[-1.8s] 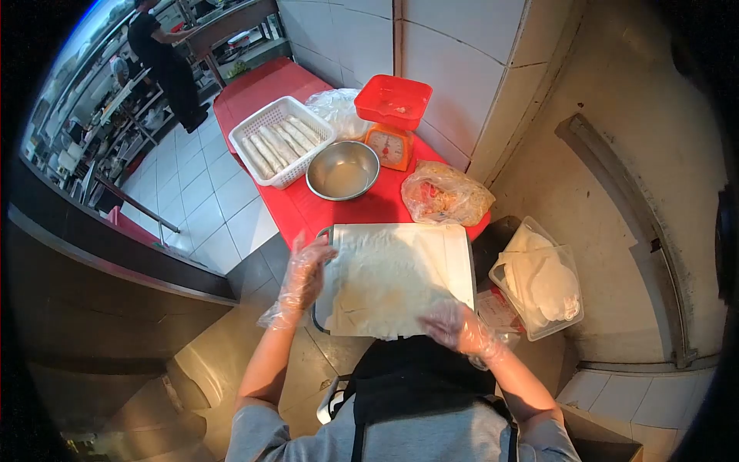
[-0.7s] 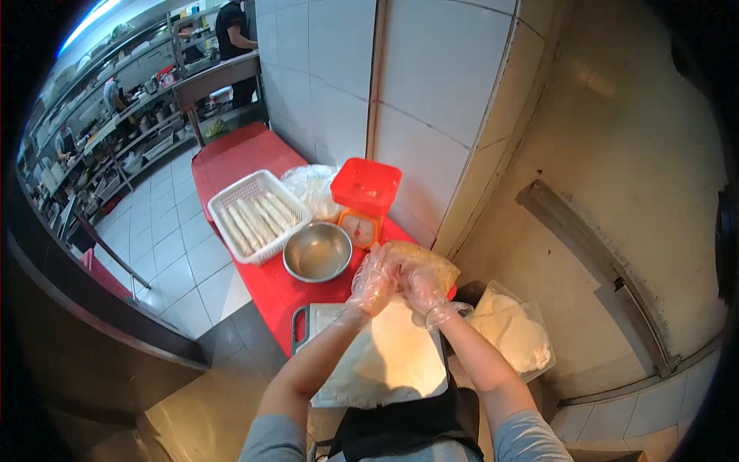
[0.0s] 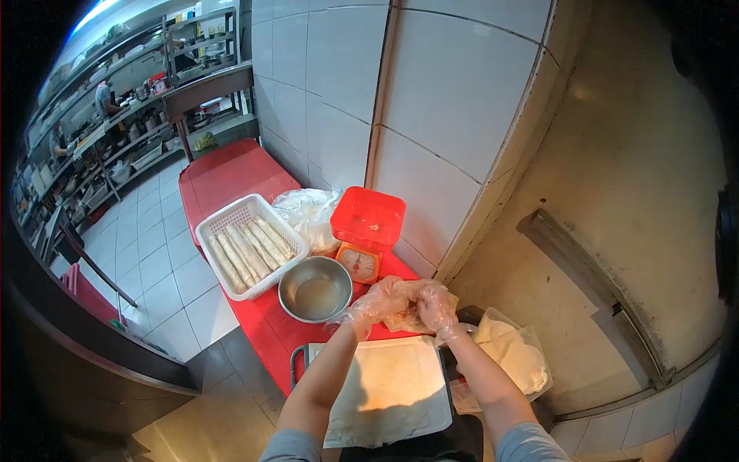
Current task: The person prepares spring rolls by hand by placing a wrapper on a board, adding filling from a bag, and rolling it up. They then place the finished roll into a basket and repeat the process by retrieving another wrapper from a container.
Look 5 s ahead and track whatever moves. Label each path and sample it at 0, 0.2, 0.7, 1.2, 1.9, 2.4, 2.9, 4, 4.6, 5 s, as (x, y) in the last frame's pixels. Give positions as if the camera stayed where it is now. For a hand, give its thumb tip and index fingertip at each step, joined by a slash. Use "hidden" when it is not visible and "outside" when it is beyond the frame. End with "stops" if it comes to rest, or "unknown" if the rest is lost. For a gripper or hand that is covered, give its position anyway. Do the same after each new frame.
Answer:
portion of minced meat filling: hidden hidden hidden hidden hidden (409, 304) (394, 350) (368, 221) stops
left hand: (405, 299)/(408, 292) (398, 288)/(400, 284) (394, 292)/(398, 282) (388, 294)/(388, 286) (387, 302)/(389, 300) (387, 298)/(396, 286) (392, 329)/(399, 330) (430, 312)/(429, 301) (405, 306)/(402, 299) (420, 274)/(417, 267)
right hand: (421, 298)/(415, 296) (399, 315)/(396, 315) (388, 305)/(390, 301) (404, 312)/(392, 296) (387, 307)/(386, 307) (430, 298)/(418, 286) (430, 364)/(430, 350) (547, 417)/(544, 416) (543, 435)/(539, 437) (537, 433)/(534, 439)

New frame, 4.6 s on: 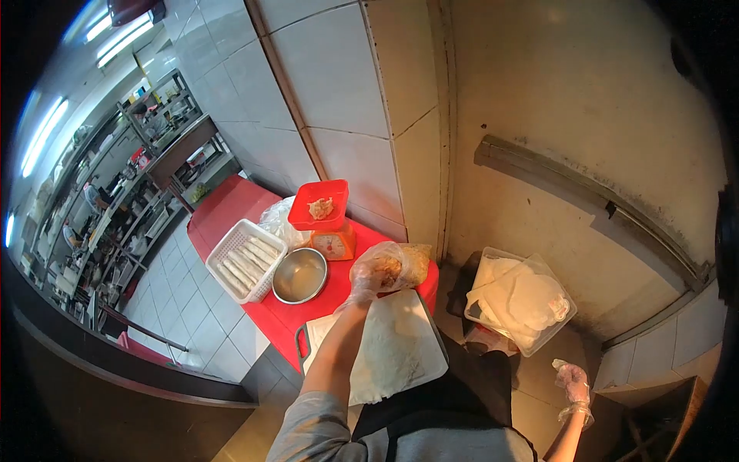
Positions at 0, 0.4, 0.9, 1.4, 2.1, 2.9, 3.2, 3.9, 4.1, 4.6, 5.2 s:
portion of minced meat filling: (320, 208) (320, 208) (320, 208) (320, 208) (320, 208) (320, 208) (320, 208) (320, 208) (320, 208) (323, 206) (315, 194)
left hand: (383, 269)/(381, 263) (346, 234)/(346, 230) (318, 191)/(314, 196) (314, 196)/(311, 201) (314, 201)/(316, 205) (308, 213)/(303, 188) (299, 195)/(286, 179) (383, 245)/(383, 226) (384, 259)/(385, 245) (326, 189)/(320, 182) (327, 195)/(323, 196)
right hand: (564, 368)/(561, 371) (559, 367)/(558, 375) (557, 380)/(555, 384) (554, 374)/(552, 376) (553, 378)/(551, 378) (549, 383)/(548, 383) (547, 380)/(545, 381) (547, 384)/(546, 387) (545, 383)/(543, 386) (547, 379)/(547, 382) (523, 335)/(521, 334)

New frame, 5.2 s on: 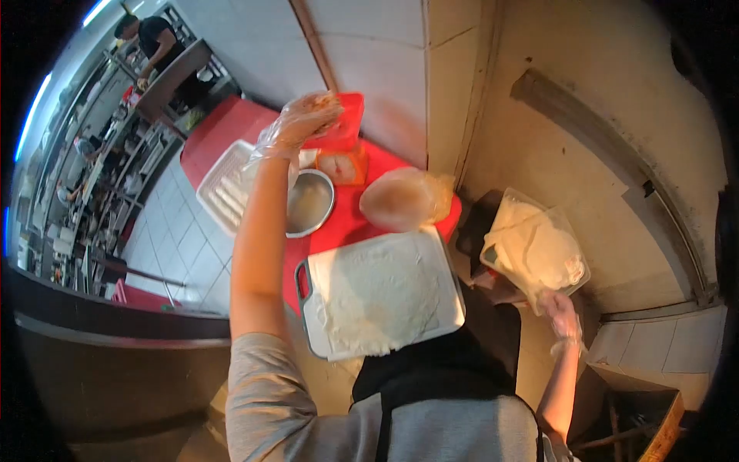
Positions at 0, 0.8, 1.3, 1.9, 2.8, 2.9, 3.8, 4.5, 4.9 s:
portion of minced meat filling: (324, 106) (383, 310) stops
left hand: (341, 108)/(336, 109) (395, 318)/(388, 288) (381, 316)/(376, 302) (271, 369)/(264, 360) (326, 389)/(316, 386) (326, 388)/(316, 386) (329, 395)/(320, 391) stops
right hand: (544, 297)/(541, 295) (395, 311)/(382, 299) (397, 302)/(396, 275) (400, 295)/(402, 273) (405, 283)/(406, 266) (408, 280)/(409, 264) (413, 275)/(414, 258) stops

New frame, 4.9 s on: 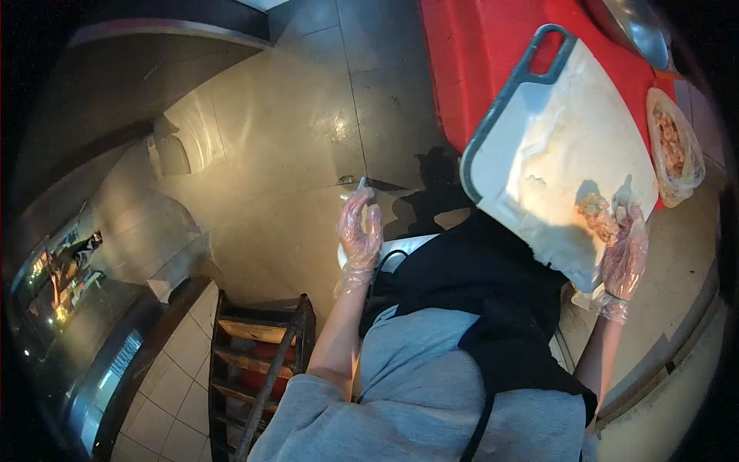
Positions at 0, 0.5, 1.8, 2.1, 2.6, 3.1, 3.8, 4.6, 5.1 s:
left hand: (374, 209)/(369, 196) (373, 221)/(367, 207) (312, 290)/(296, 284) (316, 290)/(298, 284) (315, 290)/(297, 284) (318, 292)/(298, 287) (270, 259)/(245, 263) (588, 217)/(601, 207) (569, 220)/(596, 204)
right hand: (641, 227)/(632, 204) (625, 229)/(625, 201) (621, 216)/(626, 191) (627, 209)/(629, 183) (620, 211)/(626, 186) (625, 206)/(629, 182) (619, 207)/(627, 183) (603, 231)/(610, 215) (587, 231)/(602, 212)

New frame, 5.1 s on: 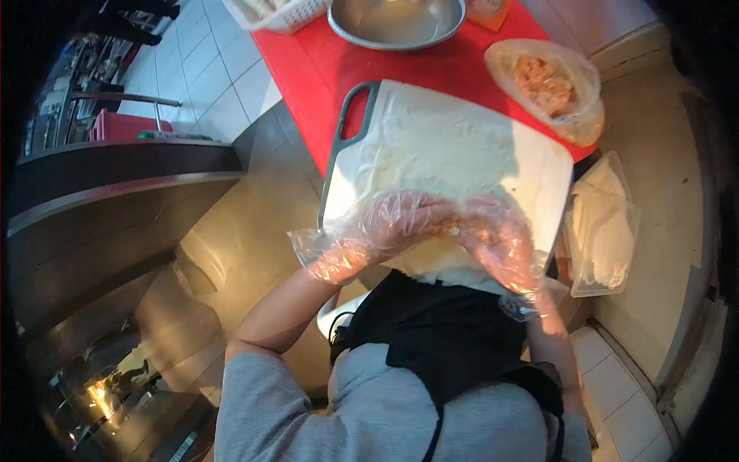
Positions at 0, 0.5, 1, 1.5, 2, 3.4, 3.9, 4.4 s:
portion of minced meat filling: (451, 229) (463, 224) (463, 224) (451, 234) (435, 233) (422, 228) (434, 227) (448, 230)
left hand: (434, 242)/(452, 213) (422, 233)/(432, 221) (421, 235)/(433, 220) (420, 231)/(436, 218) (405, 246)/(415, 224) (408, 241)/(417, 223) (412, 245)/(423, 216) (438, 243)/(448, 227)
right hand: (463, 239)/(468, 214) (451, 240)/(456, 208) (445, 236)/(455, 205) (451, 242)/(446, 216) (440, 245)/(446, 210) (437, 246)/(439, 220) (462, 247)/(462, 220) (460, 249)/(467, 228)

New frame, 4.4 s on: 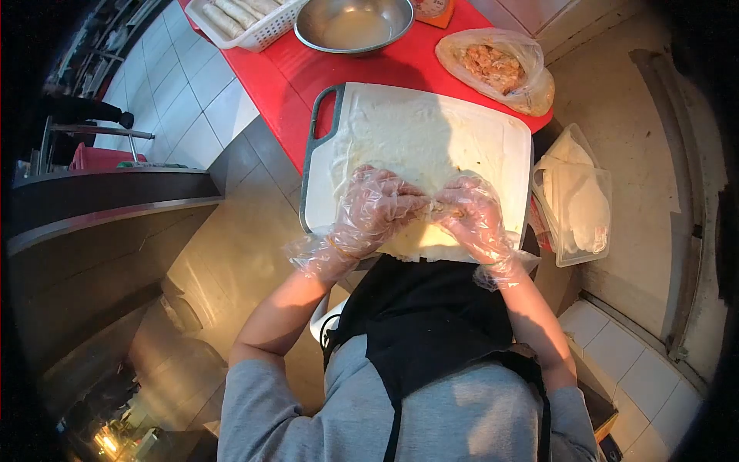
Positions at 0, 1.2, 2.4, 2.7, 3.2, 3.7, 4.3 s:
portion of minced meat filling: (424, 210) (452, 216) (421, 208) (410, 210) (403, 208) (416, 207) (441, 213)
left hand: (415, 219)/(422, 203) (441, 217)/(449, 207) (387, 222)/(395, 180) (371, 221)/(382, 184) (364, 226)/(370, 196) (393, 222)/(400, 195) (433, 218)/(441, 206)
right hand: (437, 221)/(440, 200) (459, 224)/(470, 208) (449, 248)/(460, 183) (395, 217)/(392, 197) (424, 232)/(424, 190) (450, 227)/(446, 194) (463, 231)/(461, 202)

